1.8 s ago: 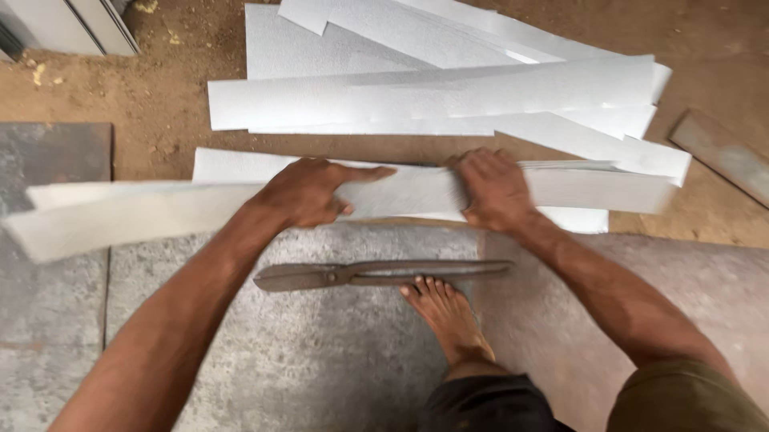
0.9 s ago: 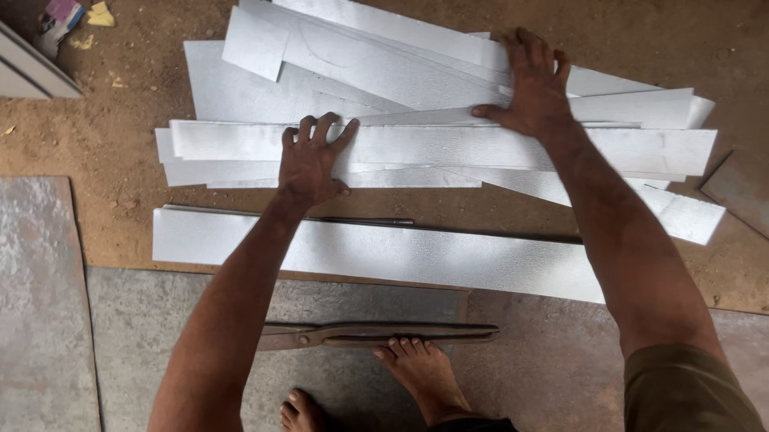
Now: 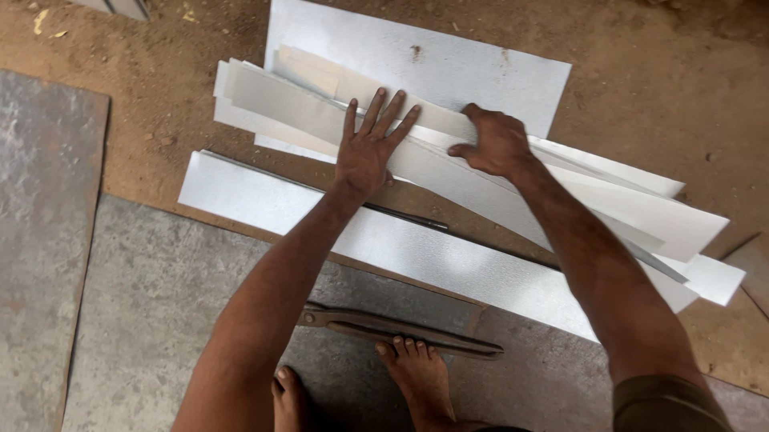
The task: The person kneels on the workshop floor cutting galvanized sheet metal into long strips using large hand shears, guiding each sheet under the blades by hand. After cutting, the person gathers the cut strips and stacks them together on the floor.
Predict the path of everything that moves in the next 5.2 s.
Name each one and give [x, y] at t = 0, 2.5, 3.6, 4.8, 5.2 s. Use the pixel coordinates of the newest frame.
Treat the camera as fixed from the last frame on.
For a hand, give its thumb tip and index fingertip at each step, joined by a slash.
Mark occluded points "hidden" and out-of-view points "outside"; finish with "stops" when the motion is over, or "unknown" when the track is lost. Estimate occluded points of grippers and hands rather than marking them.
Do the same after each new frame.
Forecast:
bunch of galvanized offcut strips: [481, 134] [488, 162] stops
single galvanized strip: hidden outside [401, 264] [402, 242] [410, 245]
left hand: [392, 185]/[422, 101] [294, 136]/[298, 107] [280, 237]/[311, 179] [214, 227]/[219, 141] [199, 211]/[179, 176]
right hand: [444, 155]/[463, 112] outside [371, 255]/[377, 220] [592, 320]/[633, 315] [573, 330]/[628, 313]

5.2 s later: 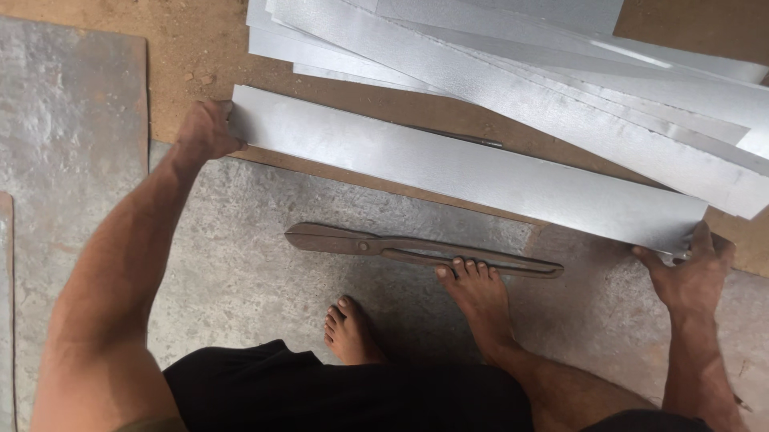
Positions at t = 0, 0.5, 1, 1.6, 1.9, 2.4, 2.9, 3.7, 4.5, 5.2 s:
bunch of long galvanized strips: [505, 102] [505, 102] [505, 102] [505, 102] [456, 78] [484, 100] stops
single galvanized strip: [463, 170] [449, 170] [440, 168] [423, 167] [416, 169] [460, 174] [472, 177] [442, 168] [424, 157] [424, 157]
neat stack of galvanized strips: [463, 174] [446, 174] [433, 173] [417, 171] [410, 172] [459, 178] [474, 181] [443, 171] [425, 160] [425, 160]
thin metal scriber: [457, 136] [457, 136] [457, 136] [457, 136] [457, 136] [457, 136] [457, 136] [457, 136] [489, 119] [435, 114]
left hand: [253, 150]/[230, 117] [254, 148]/[286, 83] [259, 141]/[288, 84] [280, 105]/[249, 89] [287, 101]/[255, 103] [283, 97]/[256, 80] [278, 107]/[244, 110] [274, 99]/[218, 75] [311, 292]/[316, 272] [310, 378]/[289, 364]
right hand: [634, 250]/[698, 227] [631, 257]/[676, 192] [634, 260]/[663, 190] [715, 210]/outside [735, 179]/[760, 179] [684, 213]/[708, 213] [649, 211]/[678, 209] [651, 186]/[662, 181] [488, 122]/[499, 105] unknown

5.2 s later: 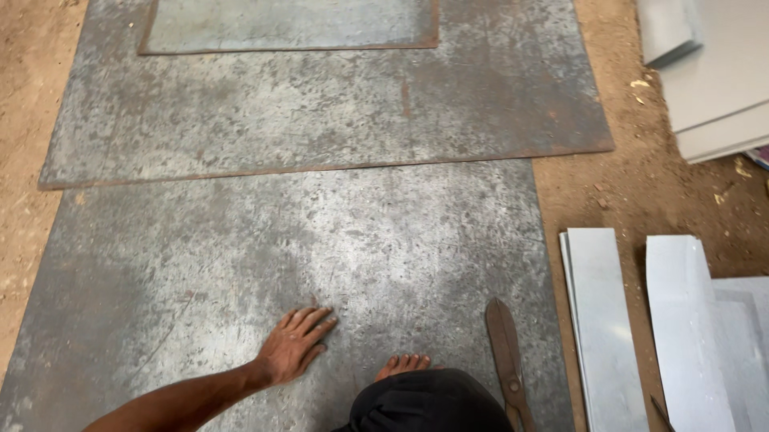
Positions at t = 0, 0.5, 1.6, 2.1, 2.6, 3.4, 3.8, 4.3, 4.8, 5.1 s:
bunch of long galvanized strips: [685, 348] [685, 348] [685, 348] [685, 348] outside outside outside outside outside outside
small square sheet metal piece: [749, 345] [749, 345] [749, 345] [749, 345] [749, 345] hidden hidden [638, 318] [623, 310] [600, 316]
thin metal scriber: [651, 431] [652, 394] [557, 389] stops
left hand: [324, 347]/[333, 319] [311, 350]/[316, 322] [303, 349]/[303, 324] [360, 317]/[364, 300] [526, 386]/[539, 381] outside outside [653, 366]/[664, 339] [635, 343]/[645, 287] [624, 319]/[620, 304]

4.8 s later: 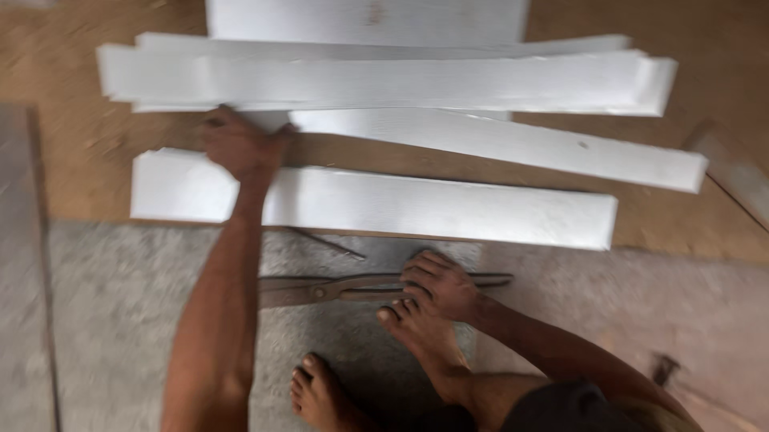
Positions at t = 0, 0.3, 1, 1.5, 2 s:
small square sheet metal piece: [262, 122] [265, 153] [407, 58] stops
rusty flat metal bar: [735, 174] [735, 174] outside hidden hidden
left hand: [291, 128]/[218, 108] [252, 148]/[239, 143] [232, 308]/[246, 257] [95, 406]/[69, 393] outside
right hand: [410, 290]/[408, 279] [420, 292]/[419, 279] [713, 170]/outside [391, 334]/[384, 311] [392, 299]/[397, 289]

